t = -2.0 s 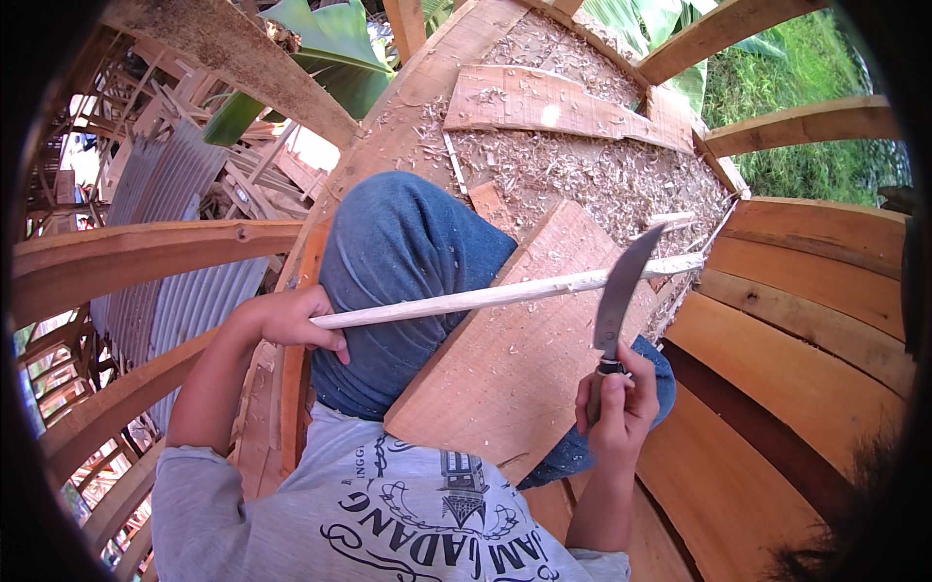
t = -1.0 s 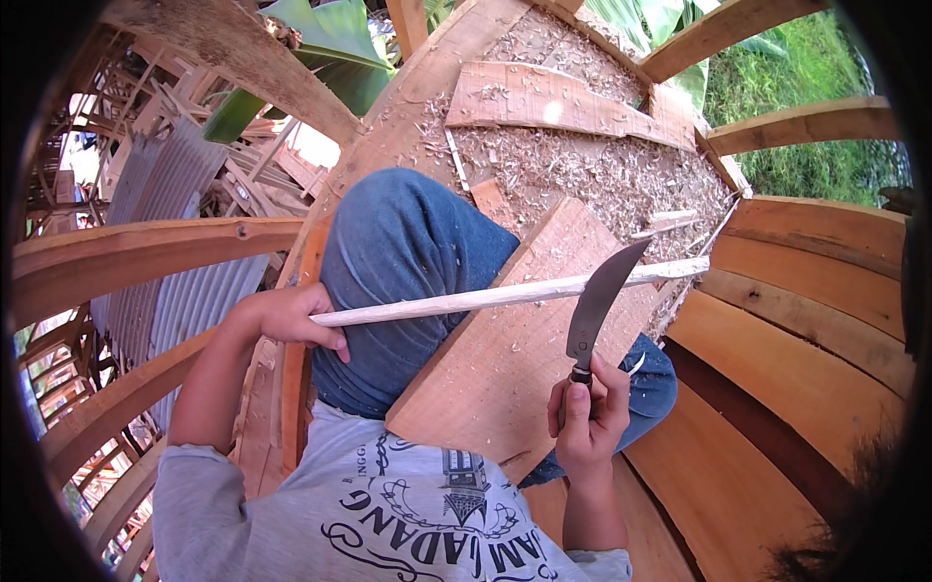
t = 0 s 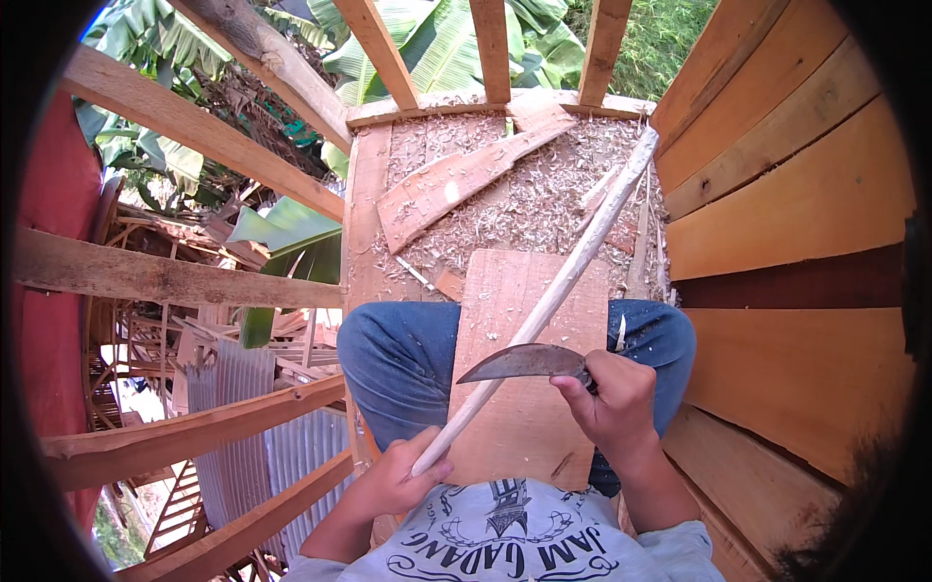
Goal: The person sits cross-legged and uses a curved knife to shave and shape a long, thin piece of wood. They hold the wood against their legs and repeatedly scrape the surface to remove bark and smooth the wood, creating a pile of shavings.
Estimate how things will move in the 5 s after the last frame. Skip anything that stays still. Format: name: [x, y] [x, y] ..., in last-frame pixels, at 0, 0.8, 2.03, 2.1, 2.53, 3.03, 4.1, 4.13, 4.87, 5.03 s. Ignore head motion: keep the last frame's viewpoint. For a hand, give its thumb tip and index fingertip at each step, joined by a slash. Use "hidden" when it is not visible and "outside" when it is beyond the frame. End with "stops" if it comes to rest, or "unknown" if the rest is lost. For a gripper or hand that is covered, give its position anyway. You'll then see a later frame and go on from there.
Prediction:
curved knife with dark handle: [545, 361] [709, 257] [546, 360] [544, 358] [613, 314] [534, 355] [527, 382] [528, 374] [546, 352] [619, 269]
long thin pale wood strip: [548, 306] [517, 314] [516, 295] [514, 293] [515, 303] [507, 301] [512, 300] [509, 297] [528, 323] [540, 335]
left hand: [452, 466]/[442, 462] [445, 492]/[438, 486] [451, 478]/[423, 468] [451, 480]/[424, 470] [449, 485]/[426, 474] [455, 491]/[435, 477] [451, 472]/[419, 468] [454, 472]/[421, 468] [463, 487]/[448, 475] [464, 491]/[453, 478]
right hand: [546, 384]/[593, 386] [697, 280]/[696, 314] [540, 383]/[596, 393] [545, 373]/[602, 384] [598, 340]/[645, 361] [535, 357]/[603, 359] [537, 384]/[598, 390] [528, 388]/[591, 393] [551, 358]/[609, 366] [608, 282]/[651, 312]

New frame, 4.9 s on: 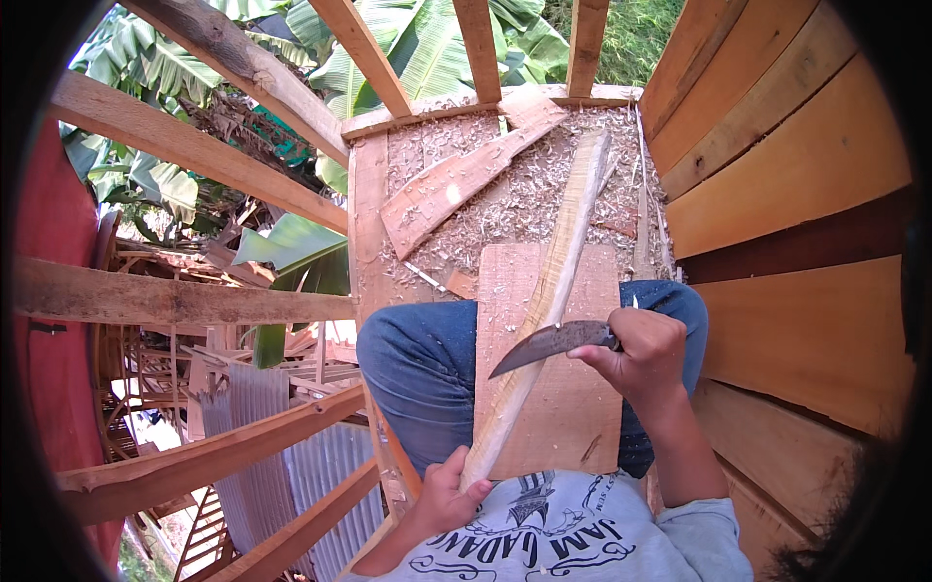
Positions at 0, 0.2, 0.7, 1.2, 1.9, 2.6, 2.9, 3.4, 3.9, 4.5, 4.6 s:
curved knife with dark handle: [568, 336] [629, 249] [585, 299] [590, 293] [586, 321] [581, 293] [564, 311] [564, 306] [545, 348] [567, 313] [565, 312]
left hand: [497, 480]/[480, 471] [498, 484]/[485, 473] [490, 483]/[480, 472] [479, 483]/[469, 475] [490, 483]/[476, 474] [466, 471]/[465, 461] [449, 469]/[457, 453] [452, 466]/[450, 455] [458, 467]/[459, 446] [457, 468]/[467, 440] [459, 466]/[452, 451]
right hand: [574, 341]/[629, 344] [621, 262]/[664, 287] [576, 337]/[622, 344] [587, 314]/[624, 324] [572, 347]/[604, 345] [595, 333]/[602, 332] [586, 354]/[593, 334] [576, 353]/[591, 331] [569, 386]/[564, 367] [578, 364]/[583, 340] [575, 363]/[582, 336]

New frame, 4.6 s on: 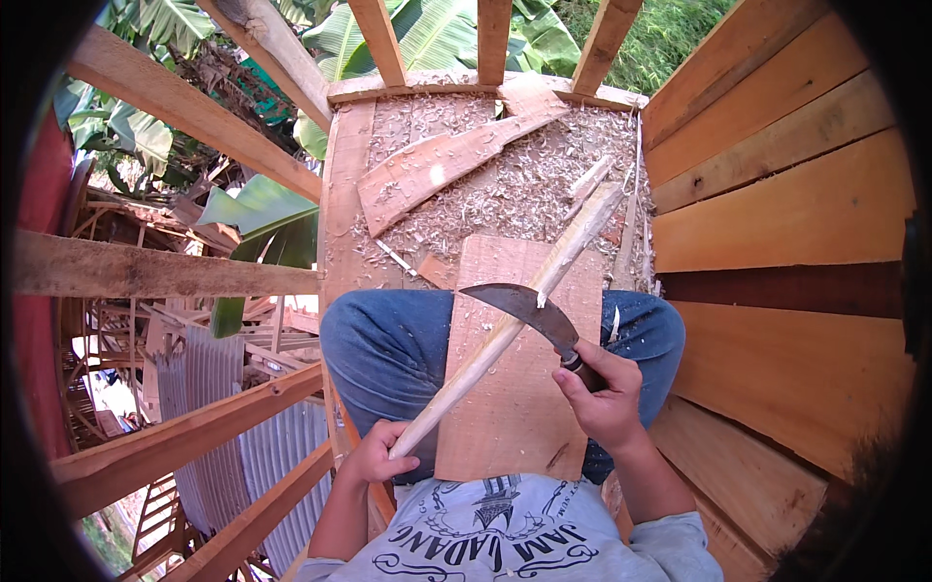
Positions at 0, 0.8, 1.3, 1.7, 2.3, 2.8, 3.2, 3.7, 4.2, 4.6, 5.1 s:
curved knife with dark handle: [548, 319] [567, 315] [546, 312] [529, 348] [568, 306] [569, 295] [563, 300] [511, 376] [570, 294] [568, 297] [518, 356]
left hand: [421, 464]/[413, 448] [415, 465]/[398, 454] [415, 463]/[399, 453] [413, 463]/[397, 454] [408, 463]/[408, 452] [415, 462]/[398, 451] [411, 462]/[395, 451] [412, 464]/[397, 451] [406, 462]/[416, 448] [405, 463]/[415, 450] [408, 463]/[404, 451]
right hand: [553, 373]/[563, 346] [574, 385]/[561, 385] [560, 377]/[552, 377] [544, 408]/[543, 407] [564, 362]/[565, 363] [588, 354]/[572, 361] [570, 364]/[567, 354] [554, 396]/[542, 400] [576, 359]/[577, 347] [570, 363]/[579, 345] [554, 396]/[545, 389]

